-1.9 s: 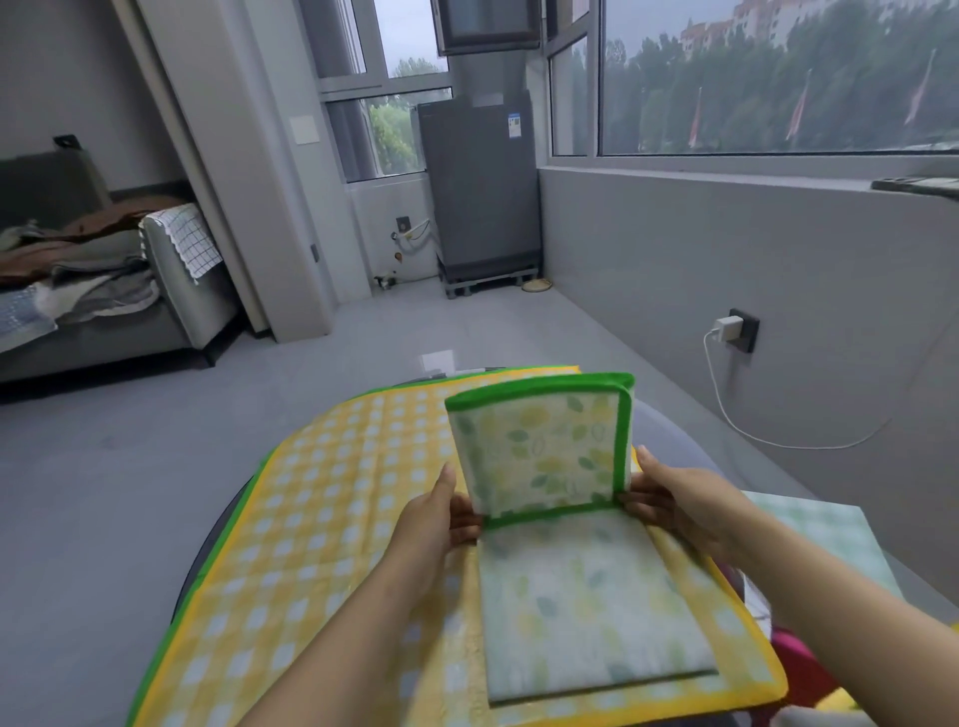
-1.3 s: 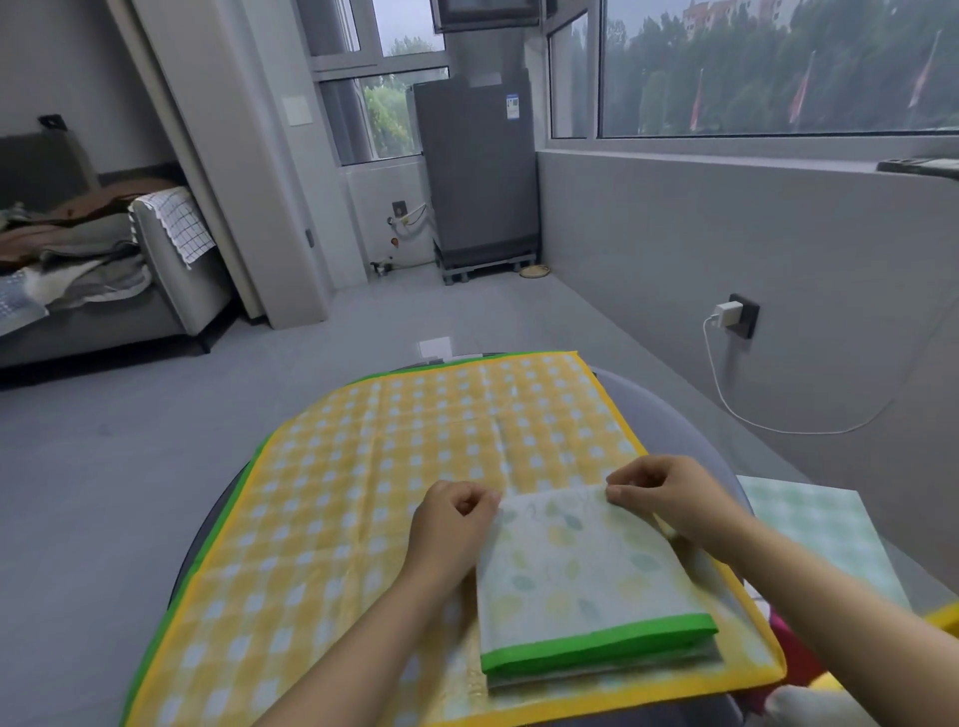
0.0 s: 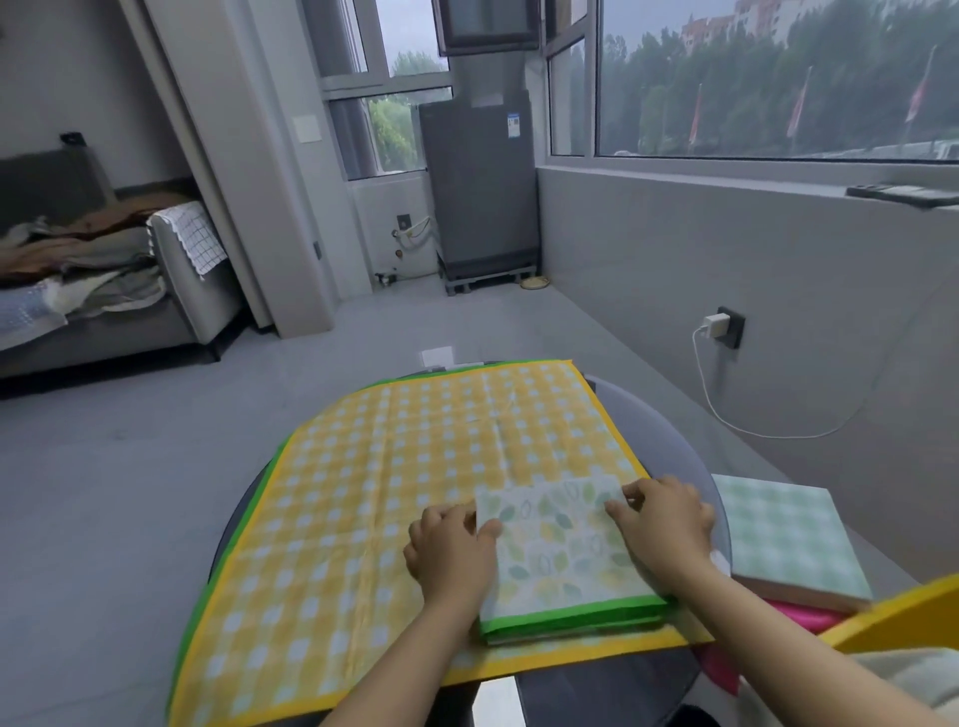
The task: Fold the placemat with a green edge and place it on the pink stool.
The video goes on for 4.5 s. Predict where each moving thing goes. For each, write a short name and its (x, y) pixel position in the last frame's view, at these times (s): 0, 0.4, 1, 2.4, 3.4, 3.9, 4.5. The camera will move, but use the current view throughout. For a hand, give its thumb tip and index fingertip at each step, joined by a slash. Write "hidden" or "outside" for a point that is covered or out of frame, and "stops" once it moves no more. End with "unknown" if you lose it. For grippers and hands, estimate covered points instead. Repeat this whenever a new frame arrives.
leaf-print placemat with green edge: (560, 555) (574, 536) (718, 409) (777, 528) (772, 532) (778, 525) (789, 520)
left hand: (492, 516)/(479, 511) (495, 492)/(484, 484) (654, 359)/(657, 381) (729, 543)/(730, 528) (755, 580)/(734, 536) (774, 563)/(737, 528) (797, 425)/(797, 407)
right hand: (609, 493)/(622, 492) (631, 468)/(636, 474) (810, 357)/(805, 391) (838, 563)/(836, 546) (817, 593)/(807, 548) (818, 581)/(814, 536) (827, 429)/(809, 413)

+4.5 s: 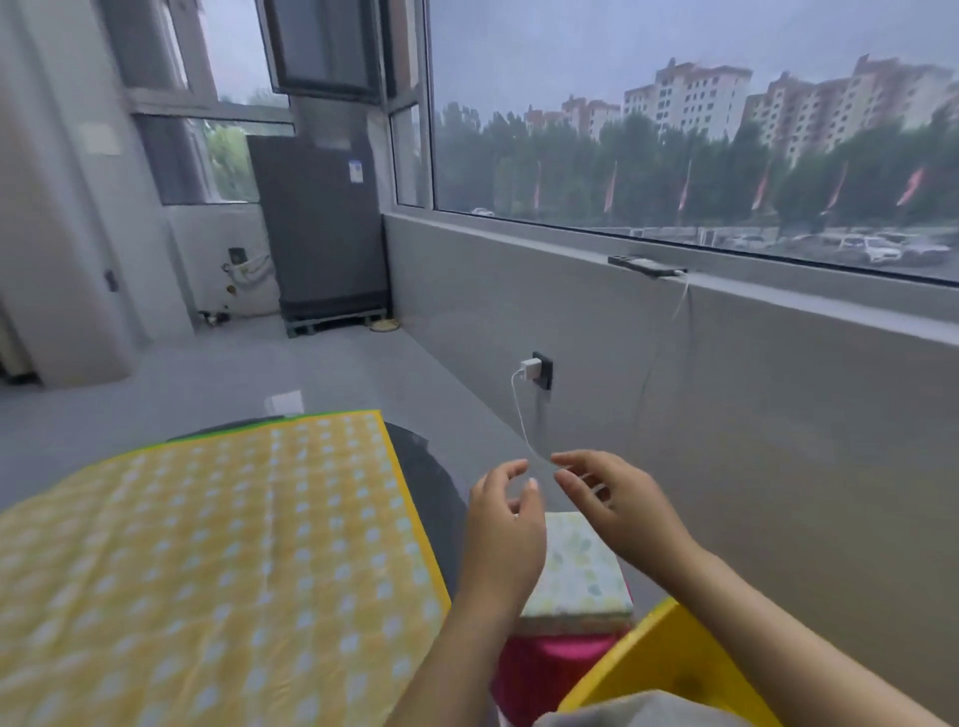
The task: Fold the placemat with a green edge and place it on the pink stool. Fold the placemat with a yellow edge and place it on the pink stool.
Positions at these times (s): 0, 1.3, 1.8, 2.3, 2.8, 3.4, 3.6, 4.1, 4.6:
yellow checked placemat: (225, 562) (225, 562) (255, 570) (252, 554) (261, 552) (294, 572) (295, 575) (272, 564) (288, 561)
left hand: (528, 472)/(532, 454) outside outside outside (126, 719)/outside (160, 535)/(166, 539) (168, 560)/(175, 535) (243, 642)/(253, 563) (236, 635)/(246, 566)
right hand: (554, 473)/(545, 458) outside outside outside (225, 651)/(216, 663) (267, 509)/(253, 511) (264, 527)/(259, 526) (265, 549)/(259, 541) (246, 602)/(257, 544)

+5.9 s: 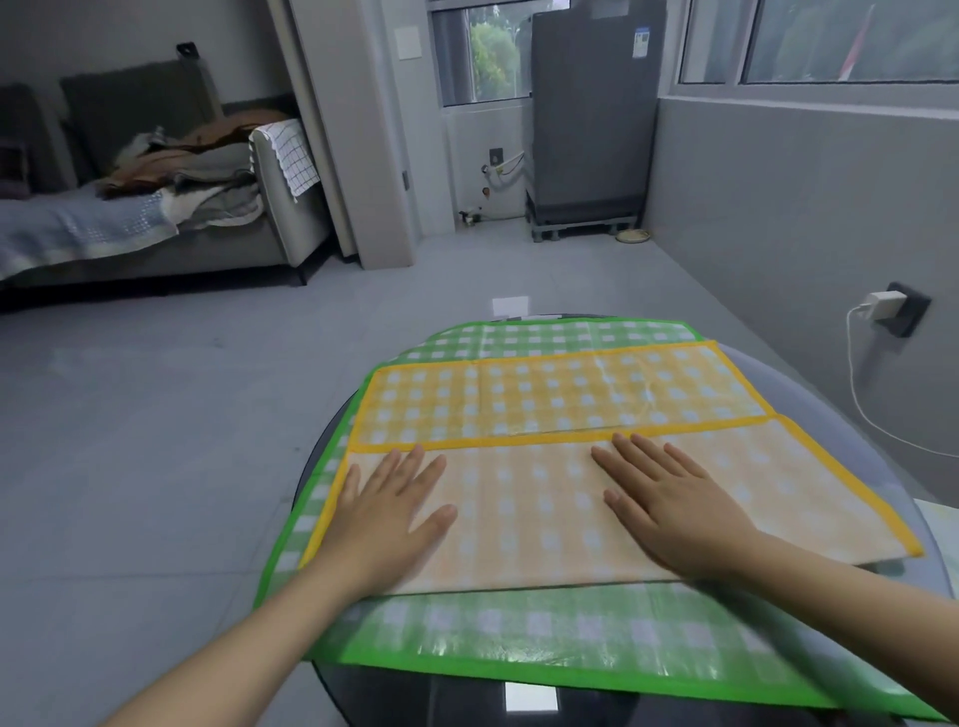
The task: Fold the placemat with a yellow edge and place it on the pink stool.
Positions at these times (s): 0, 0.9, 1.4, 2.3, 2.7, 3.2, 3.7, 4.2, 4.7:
yellow checked placemat: (532, 465) (547, 456) (558, 467) (589, 550) (576, 541) (570, 550) (564, 546) (591, 550) (584, 557)
left hand: (455, 506)/(444, 449) (501, 362)/(502, 354) (520, 360)/(512, 359) (510, 483)/(497, 482) (517, 610)/(507, 610) (540, 611)/(521, 617) (548, 514)/(544, 459) (553, 514)/(546, 458) (551, 505)/(547, 454)
right hand: (632, 491)/(594, 433) (586, 361)/(582, 352) (594, 351)/(601, 353) (658, 468)/(675, 470) (664, 609)/(671, 602) (638, 614)/(654, 602) (570, 529)/(552, 463) (705, 472)/(713, 425) (589, 504)/(587, 447)

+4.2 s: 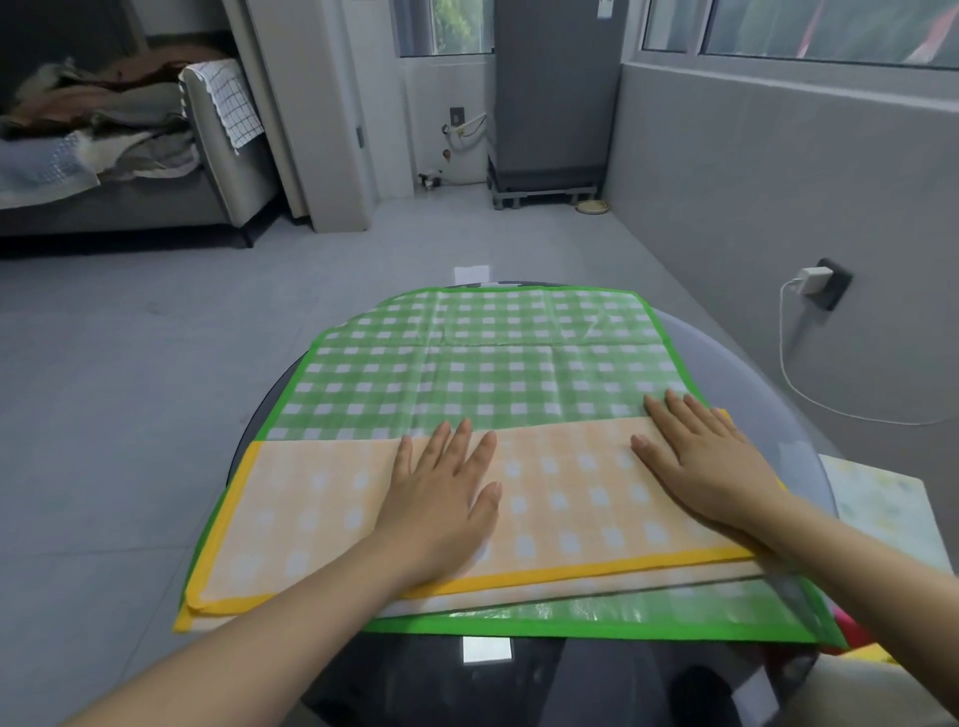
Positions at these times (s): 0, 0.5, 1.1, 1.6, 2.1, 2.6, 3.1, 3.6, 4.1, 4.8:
yellow checked placemat: (532, 510) (524, 516) (515, 515) (536, 543) (559, 538) (621, 527) (646, 512) (629, 513) (599, 477) (611, 473)
left hand: (495, 477)/(490, 423) (493, 468)/(492, 419) (379, 469)/(368, 416) (319, 450)/(303, 441) (391, 342)/(388, 352) (572, 379)/(545, 375) (615, 435)/(580, 420) (590, 448)/(579, 420) (563, 477)/(519, 452) (601, 512)/(569, 444)
right hand: (639, 434)/(650, 389) (528, 466)/(531, 412) (504, 455)/(493, 427) (429, 543)/(439, 435) (442, 547)/(460, 445) (589, 414)/(578, 452) (615, 518)/(613, 464) (607, 525)/(618, 463) (632, 440)/(611, 421) (669, 502)/(662, 434)

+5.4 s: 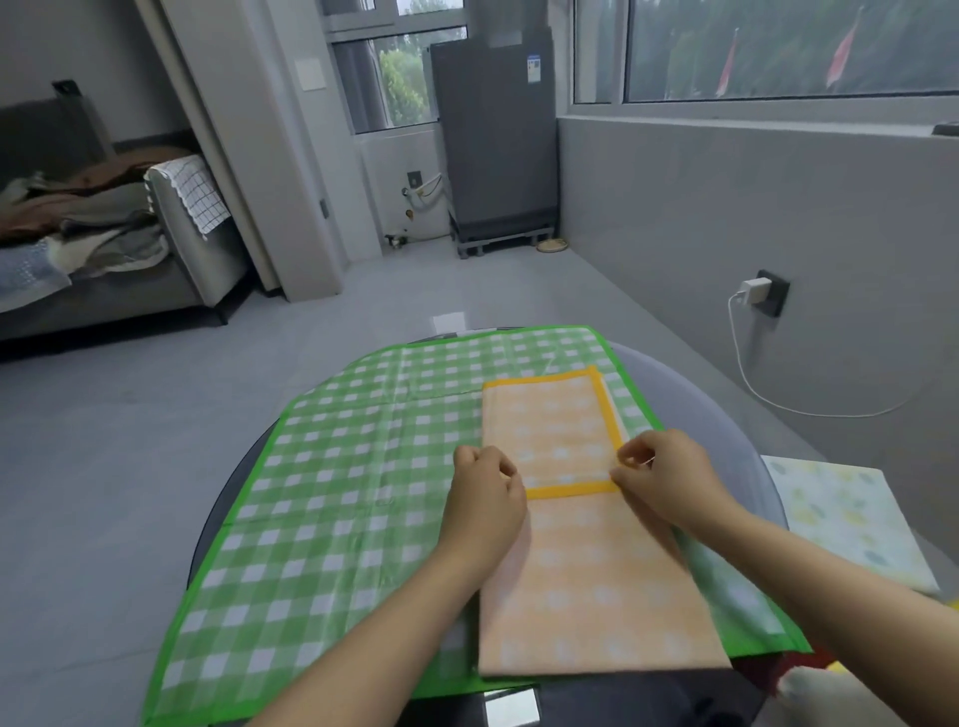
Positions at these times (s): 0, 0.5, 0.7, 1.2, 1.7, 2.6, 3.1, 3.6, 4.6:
yellow checked placemat: (572, 507) (570, 503) (570, 498) (566, 497) (590, 562) (578, 569) (591, 563) (659, 472) (946, 381)
left hand: (514, 471)/(513, 472) (497, 450)/(488, 458) (493, 442)/(491, 458) (456, 433)/(481, 463) (486, 468)/(500, 487) (521, 529)/(498, 474) (503, 508)/(489, 503) (560, 403)/(557, 387) (826, 384)/(825, 370)
right hand: (610, 468)/(620, 453) (617, 456)/(639, 469) (617, 440)/(627, 451) (639, 415)/(624, 447) (622, 474)/(616, 467) (616, 525)/(619, 458) (630, 489)/(645, 493) (746, 369)/(727, 388) outside

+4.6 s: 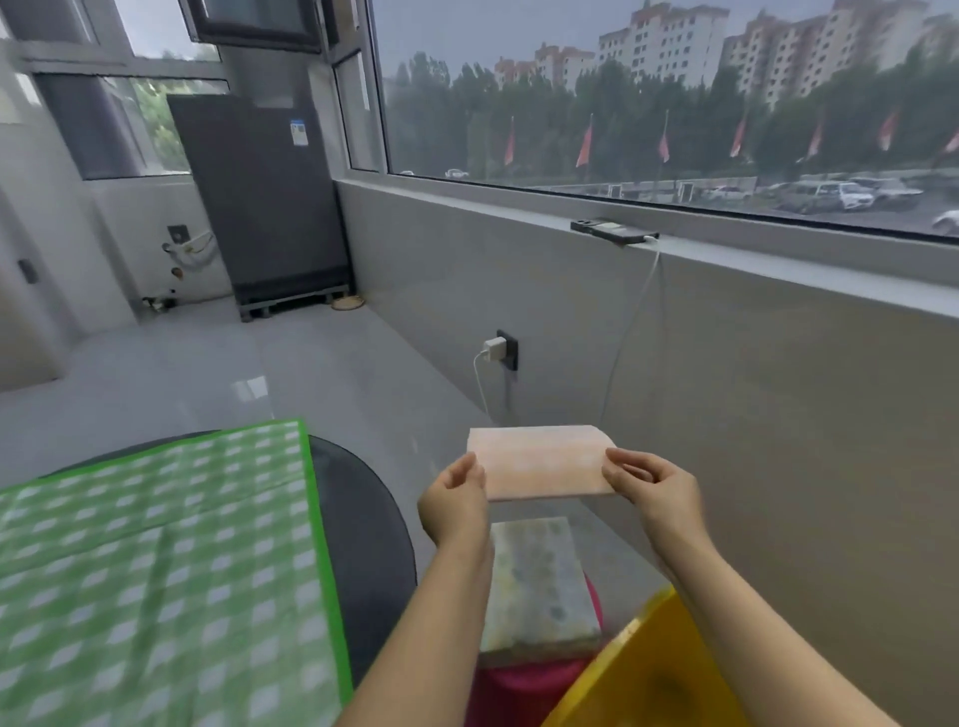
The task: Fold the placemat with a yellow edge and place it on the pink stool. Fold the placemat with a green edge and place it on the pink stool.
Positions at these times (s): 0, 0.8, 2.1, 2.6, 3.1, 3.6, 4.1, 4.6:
yellow checked placemat: (542, 460) (522, 573) (501, 602) stops
green checked placemat: (165, 577) (165, 577) (165, 577) (165, 577) (165, 577) (176, 611) (169, 584) (244, 618)
left hand: (474, 469)/(474, 454) (467, 619)/(480, 598) (354, 563)/(364, 521) outside outside outside outside outside
right hand: (604, 467)/(605, 451) (577, 602)/(574, 595) (418, 541)/(404, 522) outside outside outside outside outside

